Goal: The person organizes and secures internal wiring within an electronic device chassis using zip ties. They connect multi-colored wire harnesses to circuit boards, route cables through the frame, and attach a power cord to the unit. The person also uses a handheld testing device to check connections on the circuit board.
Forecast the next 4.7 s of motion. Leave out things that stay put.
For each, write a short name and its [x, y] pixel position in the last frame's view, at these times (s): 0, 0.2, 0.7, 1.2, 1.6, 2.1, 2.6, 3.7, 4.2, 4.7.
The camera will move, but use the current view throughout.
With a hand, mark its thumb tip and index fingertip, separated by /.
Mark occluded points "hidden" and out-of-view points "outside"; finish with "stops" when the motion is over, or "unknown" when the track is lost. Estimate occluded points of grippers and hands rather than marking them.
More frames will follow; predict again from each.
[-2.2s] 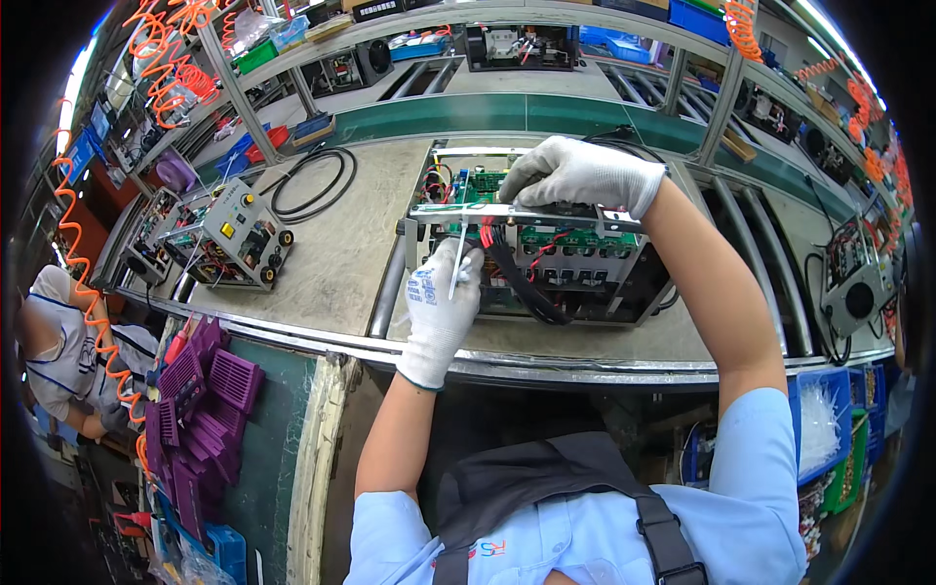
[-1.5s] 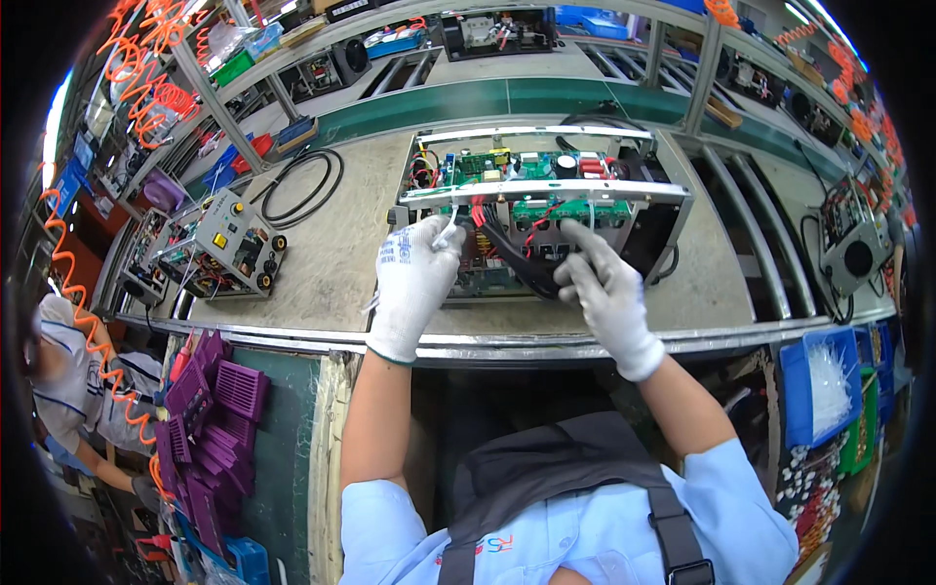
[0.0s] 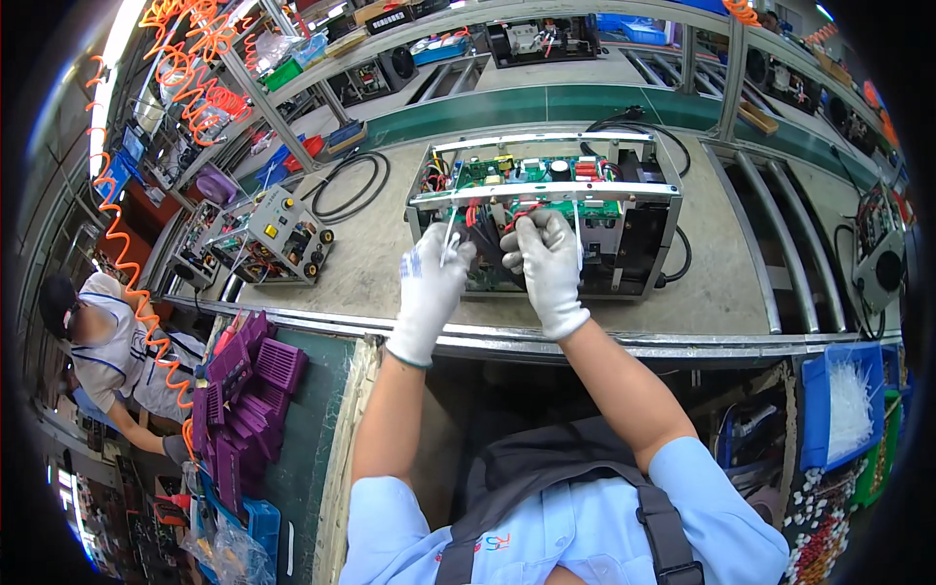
bunch of white zip ties: [443, 256] [455, 243] [437, 241] [469, 240] [464, 246] [470, 261] [476, 283] [488, 280] [465, 273] [483, 276]
white zip tie: hidden hidden [504, 238] [511, 245] [519, 238] [537, 238] [527, 239] [534, 256] [539, 246] [539, 246]
left hand: [468, 246]/[459, 241] [485, 231]/[476, 225] [475, 235]/[484, 231] [484, 239]/[486, 231] [495, 236]/[491, 227] [494, 237]/[485, 227] [480, 228]/[485, 242] [511, 252]/[508, 231] [496, 252]/[489, 241] [460, 264]/[443, 257]
right hand: [523, 217]/[515, 224] [519, 229]/[520, 226] [511, 232]/[509, 223] [507, 241]/[509, 230] [506, 234]/[505, 232] [508, 248]/[507, 243] [504, 234]/[504, 229] [528, 265]/[527, 260] [520, 278]/[544, 266] [524, 274]/[544, 270]

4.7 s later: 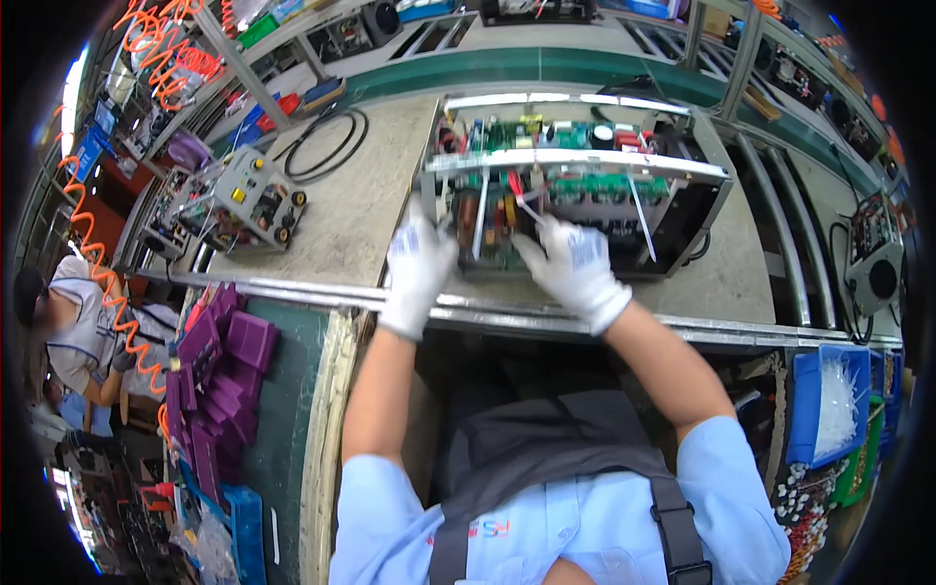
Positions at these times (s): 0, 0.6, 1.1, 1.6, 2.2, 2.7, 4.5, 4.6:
bunch of white zip ties: [477, 245] [506, 251] [551, 297] [560, 327] [568, 357] [584, 352] [532, 363] [534, 374]
white zip tie: hidden hidden hidden [567, 353] [622, 326] [644, 317] hidden [796, 354]
left hand: [447, 229]/[427, 220] [566, 249]/[574, 230] [583, 269]/[581, 250] [574, 365]/[593, 341] [595, 343]/[595, 331] [604, 321]/[600, 310] [562, 324]/[571, 311] [548, 313]/[561, 308]
right hand: [520, 243]/[541, 240] [553, 250]/[572, 247] [572, 247]/[583, 249] [570, 360]/[567, 348] [621, 340]/[614, 303] [621, 317]/[615, 303] [764, 297]/[753, 292] [820, 342]/[810, 345]

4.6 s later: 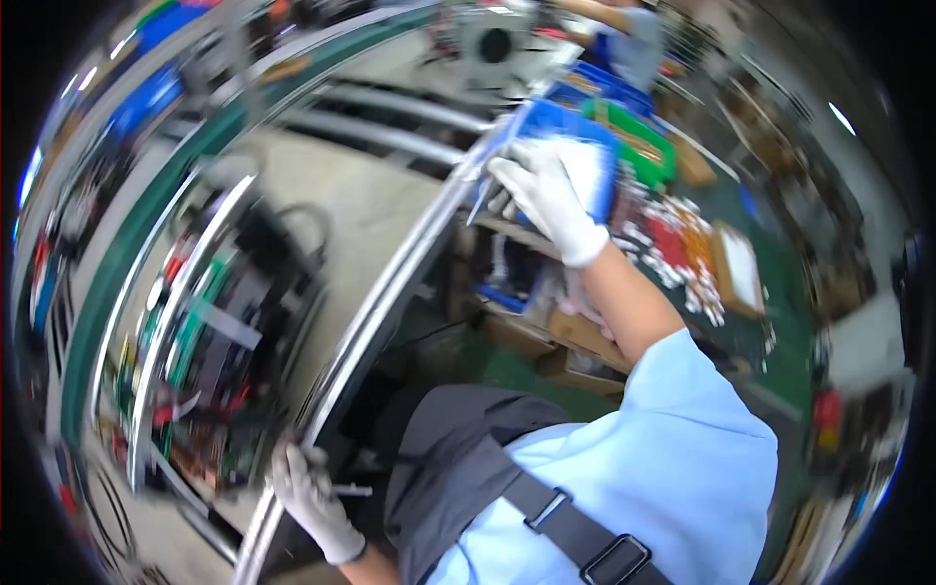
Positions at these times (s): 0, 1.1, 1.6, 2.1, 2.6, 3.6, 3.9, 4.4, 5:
bunch of white zip ties: [344, 490] [386, 464] [381, 480] hidden hidden [301, 454] [304, 447] [320, 444] [293, 487]
thin white zip tie: hidden hidden hidden hidden [343, 465] [251, 353] [260, 354] [262, 384] [266, 414]
left hand: [289, 449]/[292, 430] [365, 398]/[365, 389] [367, 416]/[368, 405] [390, 411]/[381, 389] [355, 466]/[352, 453] [253, 400]/[262, 406] [253, 397]/[260, 407] [260, 397]/[258, 391] [268, 417]/[261, 411]
right hand: [488, 167]/[483, 179] [728, 245]/[736, 250] [763, 239]/[762, 241] [684, 180]/[673, 178] [351, 449]/[336, 449] [250, 365]/[236, 362] [257, 367]/[241, 365] [247, 377]/[231, 374] [255, 385]/[248, 377]

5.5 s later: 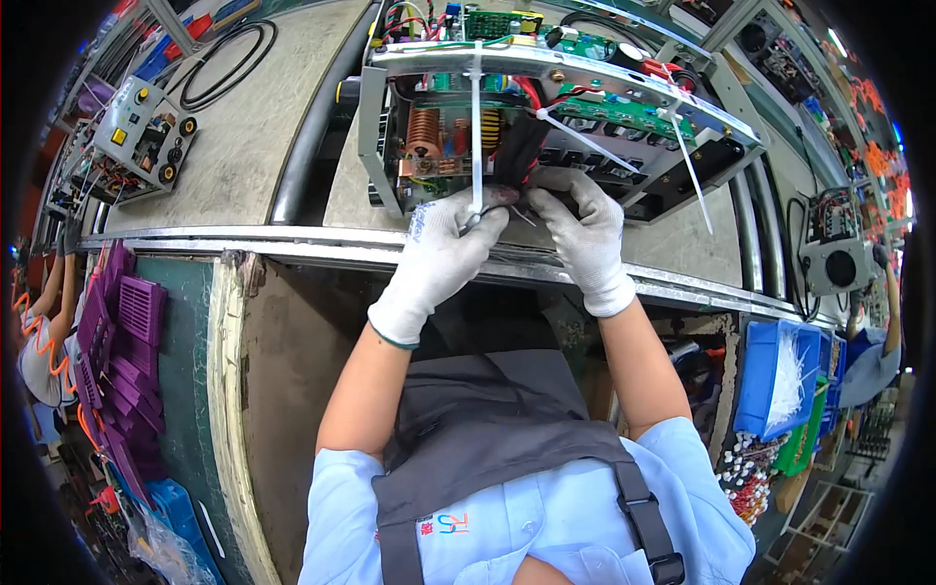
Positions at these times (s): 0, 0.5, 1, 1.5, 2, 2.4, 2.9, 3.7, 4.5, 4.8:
bunch of white zip ties: [465, 227] [472, 225] [482, 226] [468, 223] [435, 280] [409, 326] [423, 359] hidden [528, 265] [528, 252]
thin white zip tie: [521, 215] [519, 193] [520, 197] [505, 200] [492, 203] [481, 206] stops
left hand: [506, 213]/[509, 204] [504, 204]/[499, 195] [511, 204]/[501, 194] [497, 209]/[482, 206] [485, 190]/[477, 205] [505, 277]/[505, 262] [513, 316]/[511, 302] [592, 202]/[584, 191] [609, 206]/[596, 218] [601, 204]/[601, 215]
right hand: [534, 194]/[531, 180] [537, 191]/[527, 179] [534, 200]/[529, 185] [501, 235]/[487, 232] [538, 183]/[521, 188] [522, 300]/[522, 264] [586, 306]/[579, 303] [678, 251]/[677, 239] [614, 210]/[607, 210] [616, 194]/[607, 192]

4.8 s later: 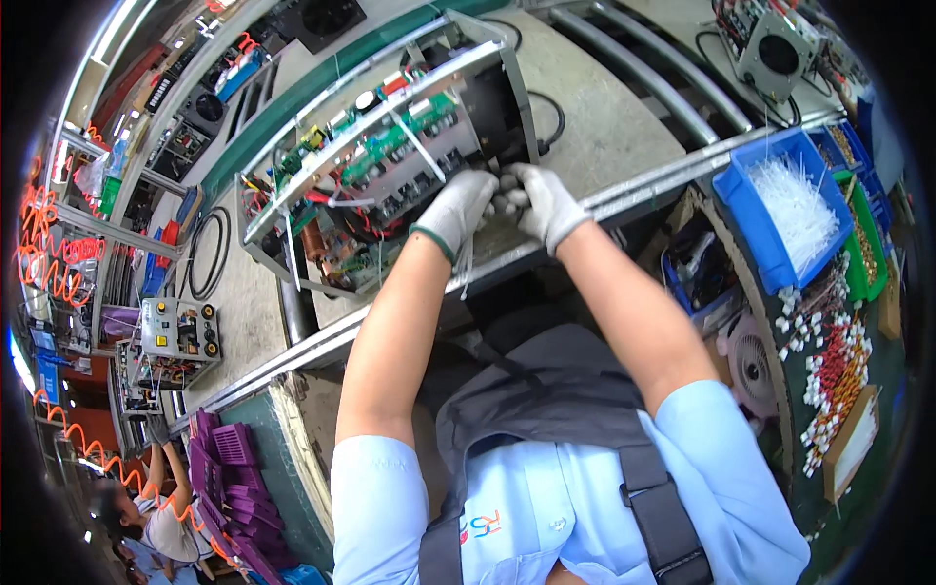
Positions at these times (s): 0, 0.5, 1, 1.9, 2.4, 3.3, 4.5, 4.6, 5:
bunch of white zip ties: [467, 263] hidden hidden hidden hidden hidden hidden hidden [274, 388]
thin white zip tie: hidden hidden hidden hidden [511, 197] [511, 203] [490, 205] hidden hidden
left hand: [498, 187]/[504, 196] [492, 198]/[479, 193] [476, 190]/[482, 191] [494, 207]/[487, 201] [501, 199]/[500, 192] [502, 197]/[484, 191] [238, 201]/[230, 192] [247, 208]/[233, 180] [339, 329]/[285, 245]
right hand: [506, 170]/[498, 174] [500, 181]/[504, 183] [489, 178]/[489, 184] [514, 190]/[511, 185] [520, 195]/[517, 188] [525, 215]/[517, 208] [533, 122]/[550, 82] [473, 156]/[502, 69] [340, 351]/[323, 330]

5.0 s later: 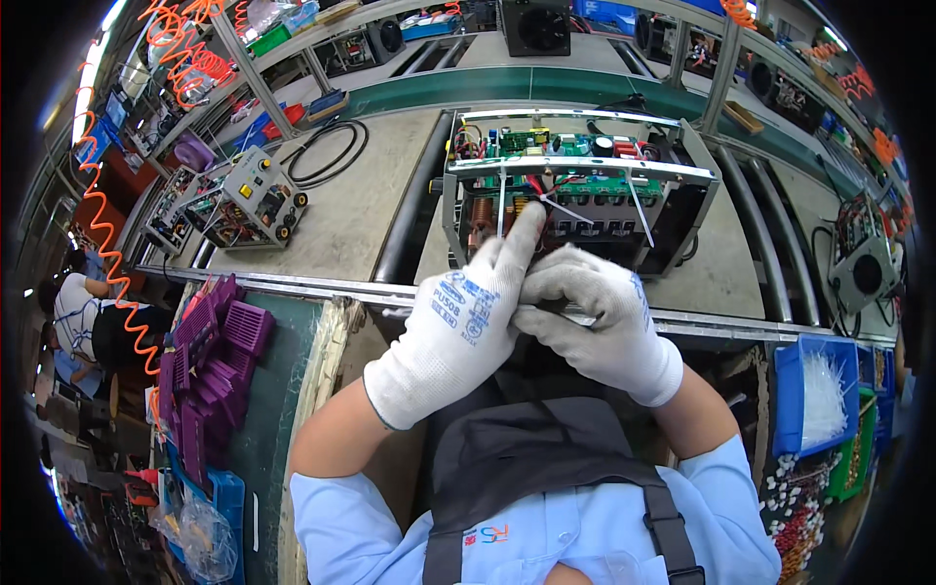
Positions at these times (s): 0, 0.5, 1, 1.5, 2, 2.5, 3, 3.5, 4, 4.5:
open welder chassis with circuit boards: [576, 193] [576, 193] [576, 193] [576, 193] [576, 193] [576, 193] [576, 193] [576, 193] [576, 195] [532, 184]
bunch of white zip ties: [409, 312] [429, 238] [396, 88] [408, 162] [389, 165] [369, 169] [382, 159] [393, 153] [413, 191] hidden
white zip tie: [573, 316] [510, 278] [503, 251] [498, 229] [492, 209] [500, 214] [506, 213] [495, 199] [501, 212] [501, 212]
left hand: [503, 301]/[525, 208] [462, 238]/[484, 227] [455, 126]/[463, 134] [459, 170]/[456, 177] [463, 154]/[468, 163] [468, 154]/[463, 167] [479, 162]/[467, 169] [467, 180]/[467, 180] [466, 137]/[475, 162] [477, 227]/[475, 232]
right hand: [525, 320]/[526, 295] [531, 228]/[512, 194] [500, 184]/[496, 175] [482, 184]/[494, 199] [491, 167]/[504, 176] [500, 148]/[500, 161] [492, 156]/[491, 163] [491, 97]/[486, 108] [702, 214]/[727, 189] [658, 158]/[621, 145]

